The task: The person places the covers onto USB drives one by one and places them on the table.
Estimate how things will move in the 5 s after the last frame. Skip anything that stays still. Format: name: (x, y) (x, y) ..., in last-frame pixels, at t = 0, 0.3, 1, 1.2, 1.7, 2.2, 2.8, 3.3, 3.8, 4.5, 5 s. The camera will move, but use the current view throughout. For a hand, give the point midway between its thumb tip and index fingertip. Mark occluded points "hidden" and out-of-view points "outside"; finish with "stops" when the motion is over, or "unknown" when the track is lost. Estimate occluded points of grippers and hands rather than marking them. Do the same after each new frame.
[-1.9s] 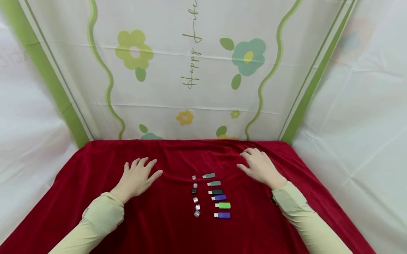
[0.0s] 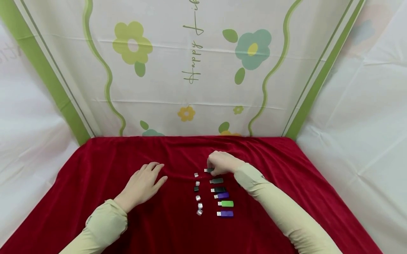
gray USB drive: (210, 170) (211, 165) (219, 167) (219, 166) (218, 167) (217, 169) (218, 170) (219, 169) (220, 166) (218, 163) (217, 164)
clear USB cap: (196, 175) (196, 175) (196, 175) (196, 175) (196, 175) (197, 174) hidden hidden (194, 167) (193, 162) (195, 162)
left hand: (164, 173) (170, 170) (186, 170) (186, 169) (194, 174) (197, 176) (197, 177) (196, 177) (195, 169) stops
right hand: (212, 173) (211, 170) (219, 171) (219, 171) (218, 173) (217, 174) (218, 175) (220, 175) (222, 171) (218, 167) (217, 168)

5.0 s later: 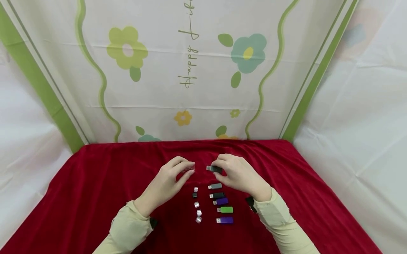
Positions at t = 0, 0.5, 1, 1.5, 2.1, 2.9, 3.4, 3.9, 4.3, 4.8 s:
gray USB drive: (214, 169) (213, 169) (212, 171) (210, 174) (209, 176) (208, 176) stops
clear USB cap: (192, 167) (193, 170) (197, 173) (200, 174) (200, 176) (200, 177) stops
left hand: (194, 172) (194, 175) (197, 178) (200, 178) (199, 180) stops
right hand: (214, 172) (214, 173) (213, 175) (212, 178) (211, 180) (208, 180) (207, 181) stops

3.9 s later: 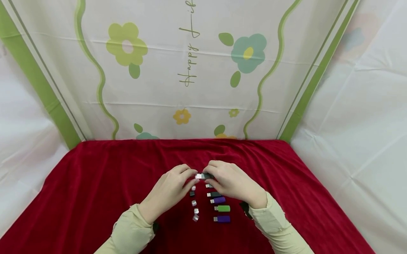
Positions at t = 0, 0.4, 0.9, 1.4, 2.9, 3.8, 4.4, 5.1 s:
left hand: (197, 180) (198, 181) (198, 181) (198, 181) (194, 188) (189, 194) (186, 195) (185, 198)
right hand: (205, 181) (205, 182) (205, 182) (206, 183) (209, 177) (211, 180) (214, 184) (217, 186)

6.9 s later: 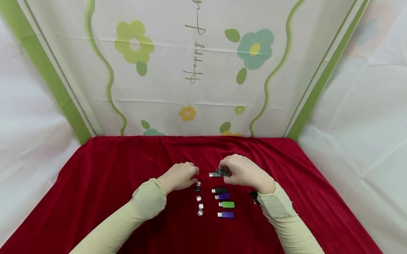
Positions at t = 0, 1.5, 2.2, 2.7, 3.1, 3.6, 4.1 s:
gray USB drive: (222, 171) (223, 172) (225, 171) (225, 169) (222, 167) (217, 169) (212, 171)
clear USB cap: (198, 183) hidden hidden (198, 168) (198, 168) (201, 169) (202, 171)
left hand: (196, 181) (200, 185) (197, 181) (198, 173) (197, 172) (200, 173) (201, 175)
right hand: (225, 178) (225, 177) (228, 176) (227, 175) (222, 172) (218, 173) (213, 176)

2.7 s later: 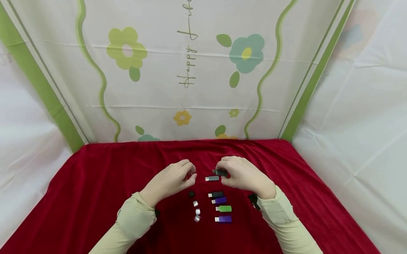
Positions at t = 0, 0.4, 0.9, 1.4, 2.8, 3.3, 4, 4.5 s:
gray USB drive: (219, 172) (216, 170) (211, 172) (207, 175) (206, 178) (206, 180) (202, 176) (204, 174)
clear USB cap: (193, 172) (193, 172) (196, 173) (197, 175) (197, 179) (200, 179) (198, 175) (198, 174)
right hand: (222, 178) (217, 175) (212, 176) (208, 179) (209, 182) (208, 183) (204, 178) (205, 178)

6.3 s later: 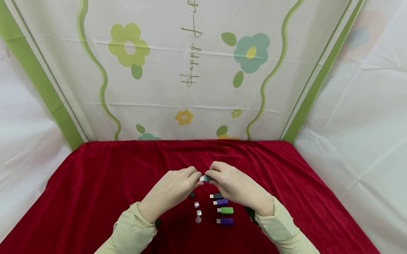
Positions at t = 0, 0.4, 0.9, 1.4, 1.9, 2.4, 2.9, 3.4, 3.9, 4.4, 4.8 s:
gray USB drive: (207, 178) (209, 178) (212, 179) (215, 183) (215, 184) (214, 184) (213, 185) (213, 185) (213, 185) hidden hidden
clear USB cap: (202, 179) (201, 179) (206, 180) (210, 183) stops
left hand: (199, 184) (199, 183) (192, 186) (190, 189) (190, 191) (190, 193) stops
right hand: (208, 183) (209, 183) (215, 183) (218, 188) (218, 188) (221, 187) (220, 191) (221, 196) stops

